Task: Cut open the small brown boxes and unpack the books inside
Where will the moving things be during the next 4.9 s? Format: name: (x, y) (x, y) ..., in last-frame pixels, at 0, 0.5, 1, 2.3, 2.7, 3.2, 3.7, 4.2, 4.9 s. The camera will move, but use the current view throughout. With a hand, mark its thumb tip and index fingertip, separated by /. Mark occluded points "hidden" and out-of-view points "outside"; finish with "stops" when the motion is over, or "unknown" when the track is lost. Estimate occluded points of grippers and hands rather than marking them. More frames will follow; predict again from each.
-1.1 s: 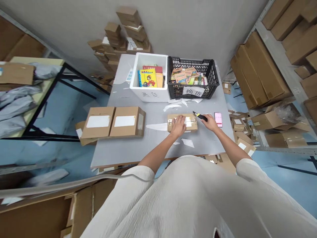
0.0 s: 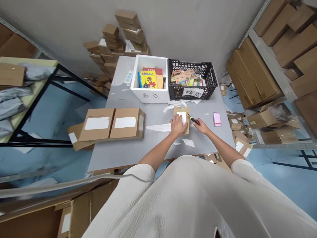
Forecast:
small brown cardboard box: (181, 120) (179, 120) (176, 122) (175, 123) (176, 122) stops
black and yellow utility knife: (194, 120) (196, 116) (194, 121) (195, 123) (199, 121) (196, 125) (196, 124) (202, 119) (191, 121)
left hand: (186, 122)/(182, 116) (182, 130)/(187, 117) (185, 131)/(187, 124) (184, 131)/(187, 122) (183, 123)/(184, 115) (180, 122)/(183, 113) (182, 122)/(183, 114) (182, 123)/(182, 115) (171, 130)/(167, 121)
right hand: (193, 123)/(193, 122) (195, 119)/(196, 118) (193, 121)/(194, 123) (197, 125)/(198, 127) (200, 122)/(200, 123) (198, 127)/(195, 123) (197, 126)/(195, 122) (202, 122)/(202, 118) (190, 124)/(191, 122)

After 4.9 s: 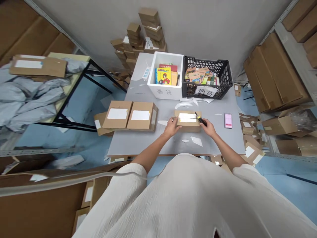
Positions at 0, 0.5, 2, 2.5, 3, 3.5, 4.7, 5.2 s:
small brown cardboard box: (188, 120) (192, 124) (191, 120) (191, 119) stops
black and yellow utility knife: (201, 120) (208, 120) (216, 124) (215, 129) stops
left hand: (181, 127)/(177, 117) (183, 122)/(178, 113) (181, 126)/(178, 119) (181, 126)/(179, 120) (182, 124)/(179, 120) (181, 122)/(179, 115) (182, 122)/(182, 118) (182, 127)/(183, 124)
right hand: (200, 123)/(201, 120) (207, 121)/(207, 120) (213, 129)/(216, 128) (207, 128)/(206, 124) (204, 125)/(205, 121) (205, 120)/(206, 118) (201, 110)/(201, 110) (202, 115)/(201, 110)

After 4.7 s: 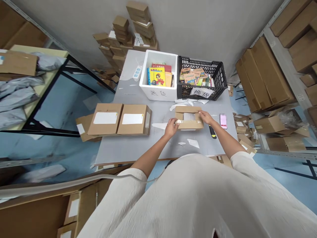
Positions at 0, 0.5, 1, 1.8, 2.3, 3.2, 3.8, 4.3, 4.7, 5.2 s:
white wrapping paper: (189, 117) (189, 117) (189, 117) (189, 117) (189, 117) (184, 123) (184, 125) (185, 125) (188, 122) (216, 107)
left hand: (178, 124)/(178, 120) (178, 130)/(179, 127) (180, 133)/(185, 127) (181, 131)/(181, 111) (181, 131)/(181, 112) (183, 131)/(182, 112) (182, 132)/(182, 113) stops
right hand: (197, 112)/(197, 112) (198, 117)/(197, 111) (195, 122)/(196, 112) (198, 121)/(198, 110) (208, 123)/(206, 119) (192, 127)/(187, 126) (189, 129)/(185, 122) (190, 127)/(186, 122) (193, 121)/(189, 121) (220, 106)/(221, 106)

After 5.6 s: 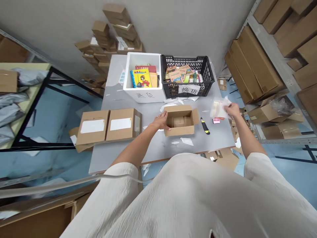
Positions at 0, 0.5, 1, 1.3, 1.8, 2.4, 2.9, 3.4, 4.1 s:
small brown cardboard box: (179, 121) (178, 121) (179, 120) (179, 119) (176, 115) (159, 109) (156, 108) stops
white wrapping paper: (220, 108) (201, 127) (200, 128) (196, 131) (196, 131) (196, 131) (196, 131) (191, 126) (188, 126)
small colorful book with blue back: (217, 111) (201, 128) hidden hidden hidden (199, 123) (199, 123) (200, 126) (200, 125)
left hand: (171, 130)/(169, 111) (169, 131)/(167, 112) (170, 131)/(169, 113) (171, 130)/(168, 124) (166, 126)/(169, 126) (152, 124)/(153, 116) (160, 124)/(161, 115) (186, 129)/(191, 126) (191, 132)/(192, 130)
right hand: (223, 107)/(224, 107) (203, 123)/(204, 123) (200, 117)/(196, 112) (192, 127)/(192, 124) (192, 124)/(191, 125) (174, 115)/(174, 116) (178, 113)/(176, 110) (202, 120)/(199, 119) (205, 128)/(205, 125)

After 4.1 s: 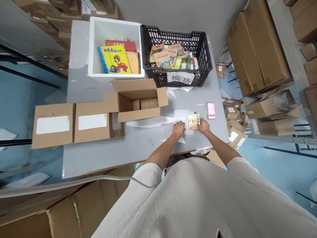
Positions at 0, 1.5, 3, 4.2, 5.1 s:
white wrapping paper: (181, 120) (174, 104) (143, 98) stops
small colorful book with blue back: (194, 121) (191, 127) (193, 123) (184, 122) (182, 125)
left hand: (184, 128)/(184, 125) (166, 107)/(168, 105) (175, 123)/(180, 122) (184, 137)/(185, 130) (180, 138)/(182, 131)
right hand: (199, 125)/(199, 121) (174, 104)/(171, 104) (196, 120)/(193, 118) (187, 127)/(186, 124) (186, 126)/(187, 125)

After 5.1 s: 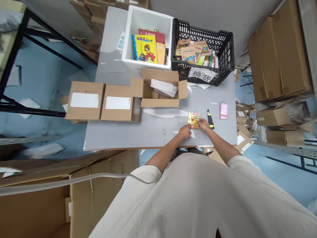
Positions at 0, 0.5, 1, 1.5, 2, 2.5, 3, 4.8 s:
small colorful book with blue back: (194, 120) (194, 120) (200, 113) (197, 112) (201, 111) (197, 114) (198, 109) (191, 57)
left hand: (190, 132)/(192, 126) (194, 128)/(195, 124) (201, 122)/(200, 117) (192, 116)/(192, 116) (196, 116)/(195, 115) (194, 114)/(193, 117) (194, 110)/(193, 112) (176, 83)/(177, 80)
right hand: (197, 122)/(197, 121) (197, 120)/(198, 121) (200, 114)/(202, 114) (202, 117)/(203, 116) (202, 116)/(203, 116) (198, 123)/(197, 121) (201, 117)/(202, 117) (186, 81)/(185, 77)

